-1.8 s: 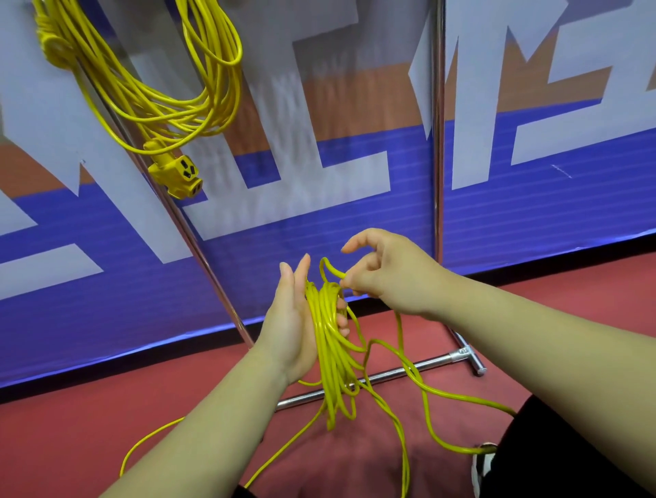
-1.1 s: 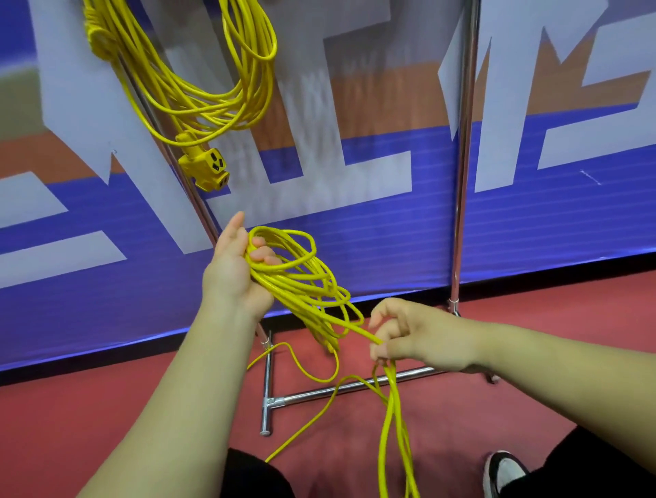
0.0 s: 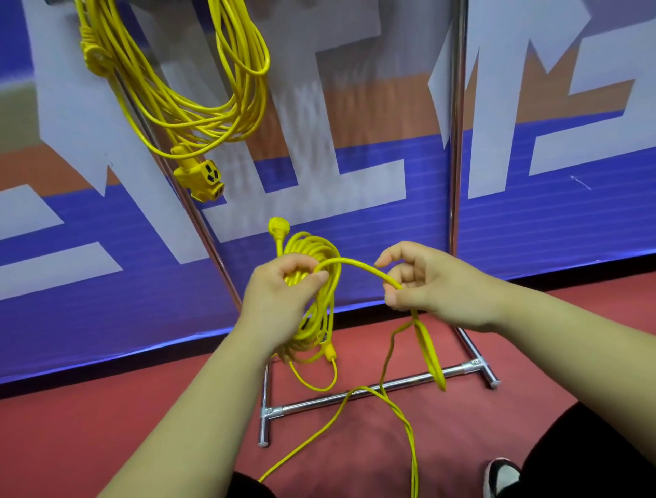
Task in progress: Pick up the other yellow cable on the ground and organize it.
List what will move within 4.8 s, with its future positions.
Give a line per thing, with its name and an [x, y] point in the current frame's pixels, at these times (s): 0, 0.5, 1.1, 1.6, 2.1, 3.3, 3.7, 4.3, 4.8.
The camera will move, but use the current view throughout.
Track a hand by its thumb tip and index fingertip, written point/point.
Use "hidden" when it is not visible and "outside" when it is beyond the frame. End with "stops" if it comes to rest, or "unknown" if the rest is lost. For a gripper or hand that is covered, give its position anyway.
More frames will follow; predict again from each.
yellow extension cable: [318, 298] [268, 289] [278, 316] [281, 328] [251, 346] [346, 332] [345, 334] [344, 336] [306, 300]
left hand: [326, 270]/[323, 269] [244, 242]/[240, 238] [273, 261]/[270, 266] [261, 268]/[258, 272] [234, 283]/[233, 288] [307, 263]/[333, 248] [316, 267]/[345, 261] [329, 268]/[323, 255] [274, 246]/[260, 221]
right hand: [387, 301]/[379, 273] [402, 320]/[382, 306] [408, 297]/[406, 299] [431, 281]/[426, 268] [423, 265]/[414, 247] [427, 283]/[420, 282] [394, 276]/[388, 247] [357, 303]/[341, 274] [342, 342]/[347, 323]

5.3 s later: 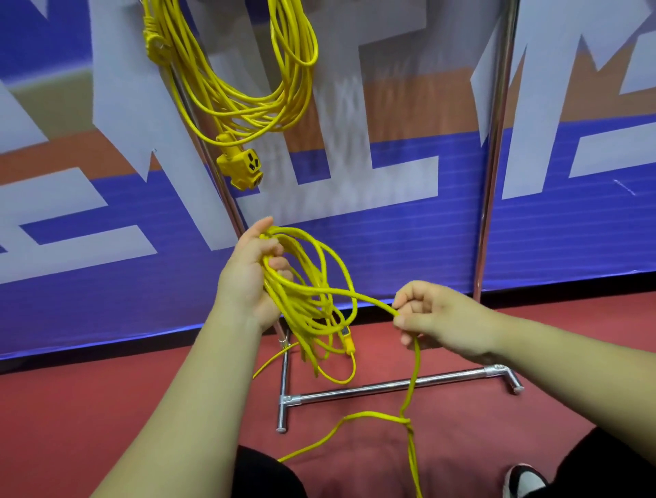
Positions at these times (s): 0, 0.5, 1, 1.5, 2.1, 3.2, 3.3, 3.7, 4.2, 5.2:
yellow extension cable: [300, 298] [334, 354] [340, 353] [341, 289] [295, 285] [297, 297] [309, 300] [348, 319] [358, 328] [364, 325]
left hand: [277, 240]/[275, 220] [369, 292]/[374, 292] [380, 293]/[379, 280] [349, 244]/[353, 242] [272, 223]/[278, 219] [279, 242]/[280, 227] [299, 250]/[301, 229] [349, 267]/[364, 247] [374, 290]/[379, 262] [361, 266]/[356, 246]
right hand: [394, 324]/[395, 312] [399, 293]/[406, 284] [391, 285]/[398, 276] [395, 293]/[394, 274] [425, 309]/[415, 284] [470, 342]/[462, 341] [467, 333]/[459, 332] [431, 297]/[438, 284] [419, 282]/[412, 257] [377, 293]/[397, 270]

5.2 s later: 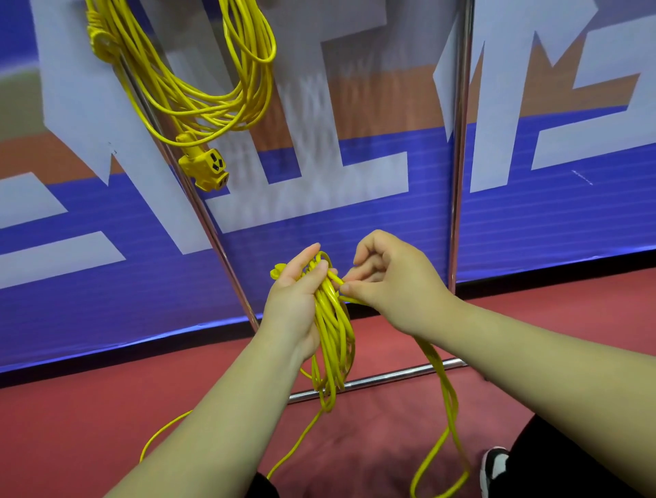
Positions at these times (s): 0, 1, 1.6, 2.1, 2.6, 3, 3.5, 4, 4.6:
yellow extension cable: [331, 323] [284, 308] [289, 299] [308, 326] [331, 357] [346, 354] [303, 316] [284, 307] [253, 319]
left hand: [328, 264]/[323, 244] [271, 243]/[262, 221] [261, 242]/[253, 223] [306, 280]/[319, 264] [373, 309]/[366, 312] [367, 330]/[371, 326] [290, 266]/[297, 260] [270, 265]/[276, 259] [243, 274]/[247, 270]
right hand: [343, 290]/[360, 267] [370, 276]/[350, 271] [378, 306]/[371, 280] [386, 289]/[385, 288] [383, 267]/[381, 271] [401, 242]/[399, 249] [440, 283]/[431, 290] [454, 232]/[445, 241] [470, 256]/[471, 258]

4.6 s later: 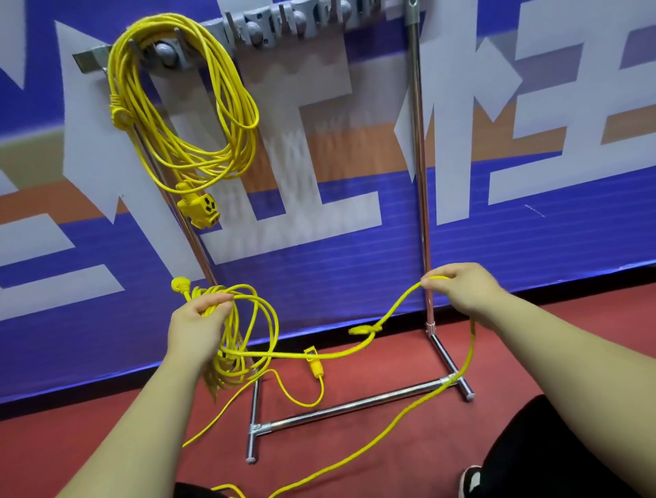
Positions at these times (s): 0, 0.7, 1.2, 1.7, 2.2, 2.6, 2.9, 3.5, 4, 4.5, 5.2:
yellow extension cable: [236, 339] [251, 340] [316, 374] [330, 358] [329, 362] [291, 365] [289, 365] [279, 372] [259, 353] [238, 361] [230, 352]
left hand: [228, 301]/[232, 296] [244, 299]/[248, 293] [324, 322]/[326, 322] [335, 309]/[333, 297] [325, 300]/[329, 292] [311, 309]/[311, 317] [309, 317]/[305, 321] [308, 326]/[301, 330] [271, 301]/[264, 301] [243, 301]/[235, 303] [230, 297]/[222, 300]
right hand: [422, 281]/[424, 283] [426, 256]/[423, 260] [382, 256]/[380, 265] [361, 268]/[365, 281] [356, 283]/[356, 298] [389, 287]/[374, 287] [352, 338]/[343, 337] [364, 318]/[365, 327] [380, 283]/[375, 293] [402, 267]/[396, 278] [401, 271]/[401, 295]

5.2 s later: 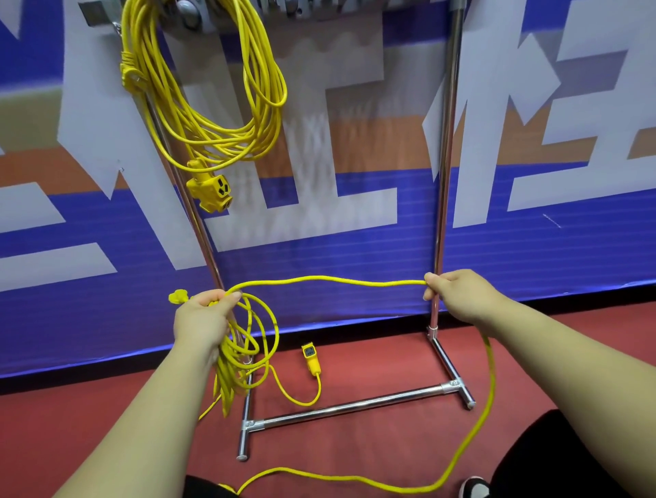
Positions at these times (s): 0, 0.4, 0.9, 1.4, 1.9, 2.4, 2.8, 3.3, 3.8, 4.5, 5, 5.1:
yellow extension cable: [239, 349] [241, 350] [249, 347] [260, 338] [269, 334] [307, 342] [259, 371] [291, 343] [309, 341] [308, 346] [299, 348] [293, 349]
left hand: [239, 289]/[231, 291] [239, 292]/[230, 295] [248, 298]/[241, 293] [240, 296]/[239, 282] [261, 291]/[257, 270] [294, 300]/[295, 277] [239, 326]/[232, 309] [287, 305]/[283, 286] [302, 295]/[304, 267] [299, 299]/[301, 282] [278, 296]/[285, 278] [274, 295]/[279, 281]
right hand: [428, 274]/[426, 300] [427, 273]/[428, 280] [429, 268]/[423, 292] [458, 256]/[455, 264] [415, 279]/[414, 281] [400, 261]/[390, 262] [449, 241]/[434, 238] [413, 269]/[400, 273] [374, 306]/[369, 311] [381, 277]/[374, 275] [420, 242]/[411, 239] [432, 242]/[421, 239]

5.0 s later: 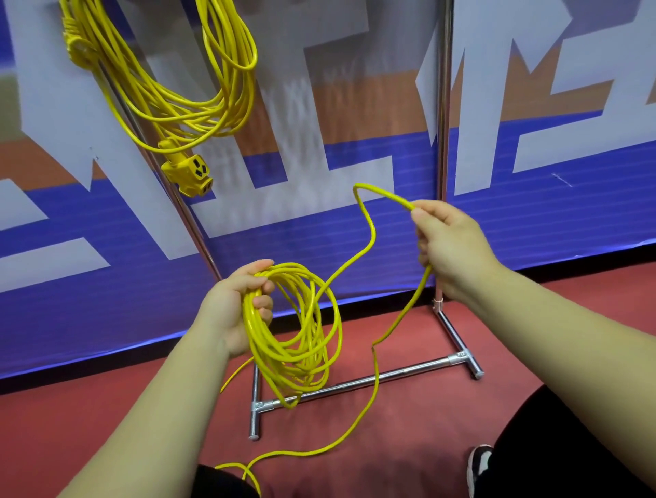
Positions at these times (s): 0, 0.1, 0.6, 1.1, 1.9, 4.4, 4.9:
yellow extension cable: [292, 334] [286, 334] [280, 323] [291, 298] [246, 323] [318, 346] [310, 317]
left hand: [267, 281]/[274, 262] [264, 280]/[268, 265] [273, 275]/[277, 264] [259, 254]/[261, 241] [228, 273]/[221, 259] [298, 347]/[332, 275] [270, 267]/[255, 238]
right hand: [416, 212]/[405, 209] [429, 212]/[417, 209] [407, 300]/[416, 296] [335, 328]/[342, 322] [361, 295]/[356, 311] [335, 318]/[336, 297] [354, 279]/[366, 257]

